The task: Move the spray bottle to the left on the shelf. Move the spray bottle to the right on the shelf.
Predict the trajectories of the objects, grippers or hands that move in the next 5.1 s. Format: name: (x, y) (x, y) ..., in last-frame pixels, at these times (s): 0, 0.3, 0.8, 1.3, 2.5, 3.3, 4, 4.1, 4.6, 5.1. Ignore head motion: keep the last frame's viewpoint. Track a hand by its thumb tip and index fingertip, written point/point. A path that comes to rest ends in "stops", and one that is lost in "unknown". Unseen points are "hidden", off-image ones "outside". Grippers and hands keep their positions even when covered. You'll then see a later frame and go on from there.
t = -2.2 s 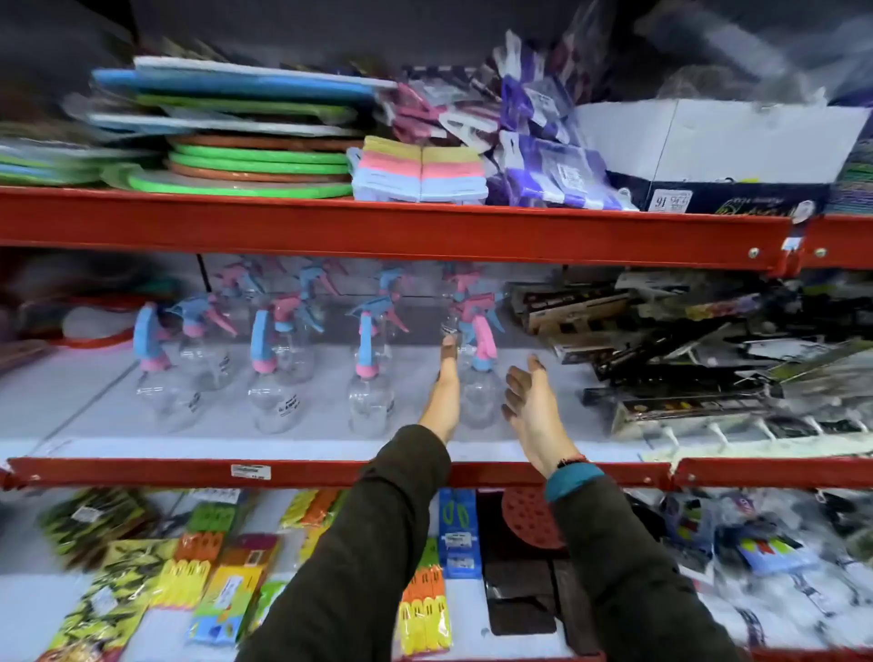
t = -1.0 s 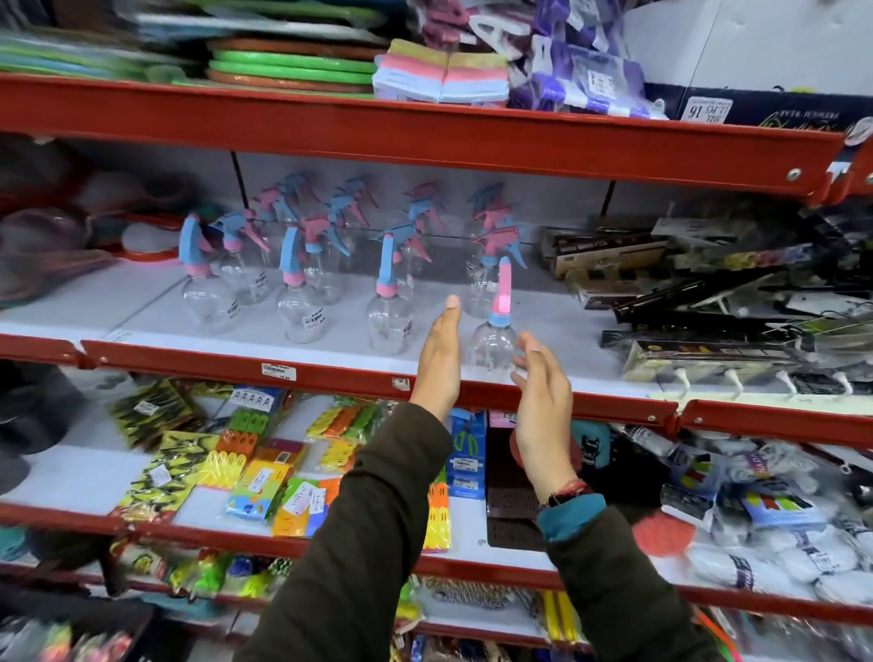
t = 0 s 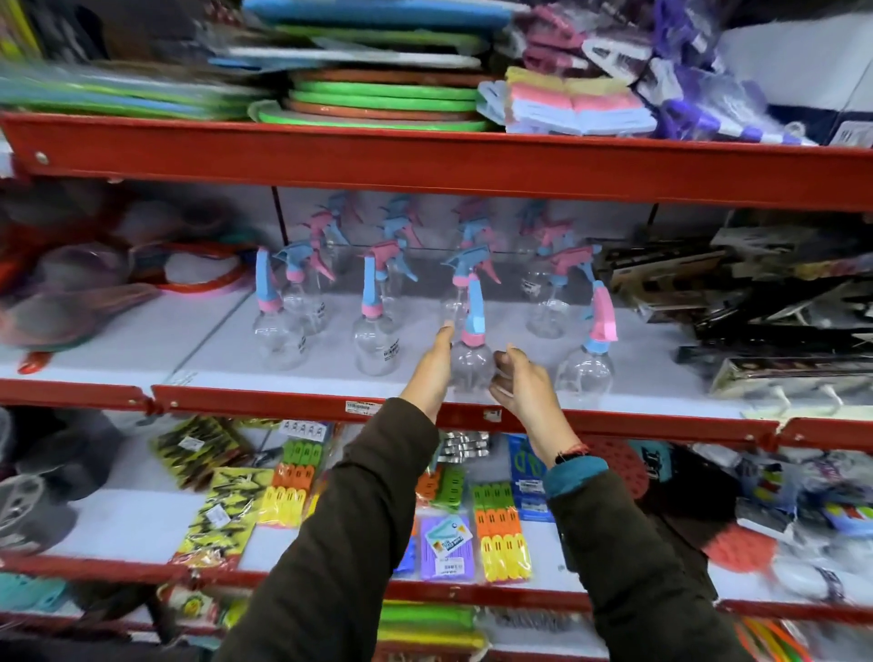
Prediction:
clear spray bottle with blue head: (375, 330) (375, 330) (375, 330) (372, 332) (355, 355) stops
clear spray bottle with blue head: (277, 325) (277, 325) (277, 325) (277, 325) (271, 326) (252, 348) stops
left hand: (454, 325)/(484, 345) (452, 325)/(469, 339) (354, 340)/(366, 336) (339, 307)/(368, 327) (227, 307)/(248, 309) (196, 331)/(222, 324) (207, 316)/(253, 324) (194, 323)/(237, 326) (203, 331)/(229, 325) (277, 377)/(301, 360)
right hand: (507, 353)/(485, 366) (513, 354)/(501, 351) (411, 361)/(403, 350) (384, 328)/(372, 337) (269, 317)/(271, 320) (260, 340)/(290, 331) (253, 368)/(284, 349) (258, 362)/(286, 342) (236, 363)/(280, 340) (331, 404)/(346, 368)

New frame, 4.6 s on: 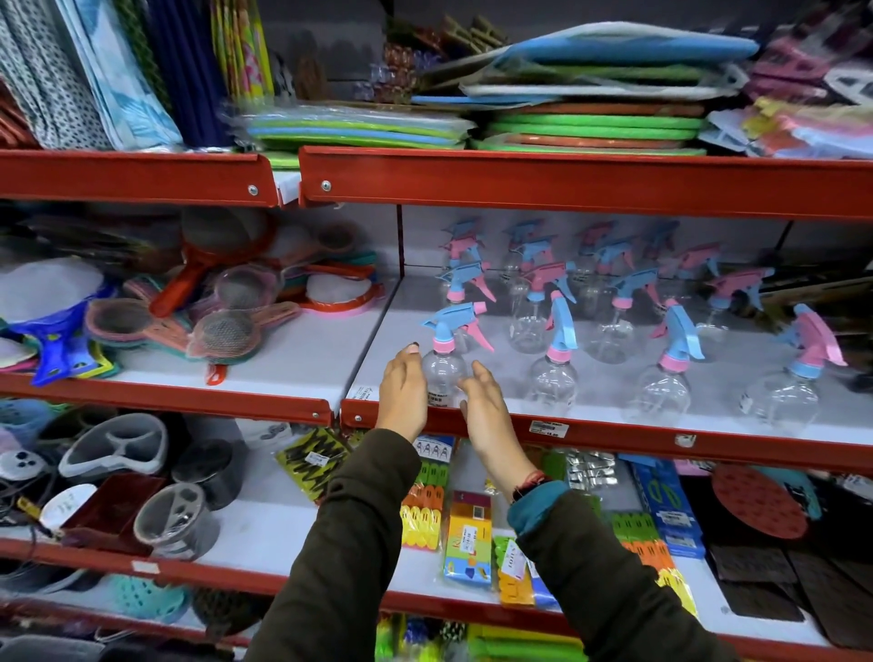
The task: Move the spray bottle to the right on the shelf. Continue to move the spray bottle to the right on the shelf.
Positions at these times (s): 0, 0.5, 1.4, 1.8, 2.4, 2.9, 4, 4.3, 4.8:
clear spray bottle with blue head: (664, 382) (664, 382) (664, 382) (664, 382) (664, 382) (668, 384) (674, 383) (682, 383) (682, 386)
left hand: (412, 348)/(419, 343) (504, 395)/(515, 378) (557, 357)/(562, 353) (552, 368)/(542, 358) (579, 392)/(564, 365) (680, 398)/(646, 383) (673, 374)/(652, 366) (680, 381)/(645, 364) (818, 424)/(787, 393)
right hand: (458, 380)/(470, 359) (569, 423)/(567, 388) (597, 398)/(596, 376) (588, 396)/(581, 373) (654, 424)/(642, 387) (714, 399)/(694, 378) (717, 412)/(695, 381) (733, 416)/(713, 382) outside/(859, 419)

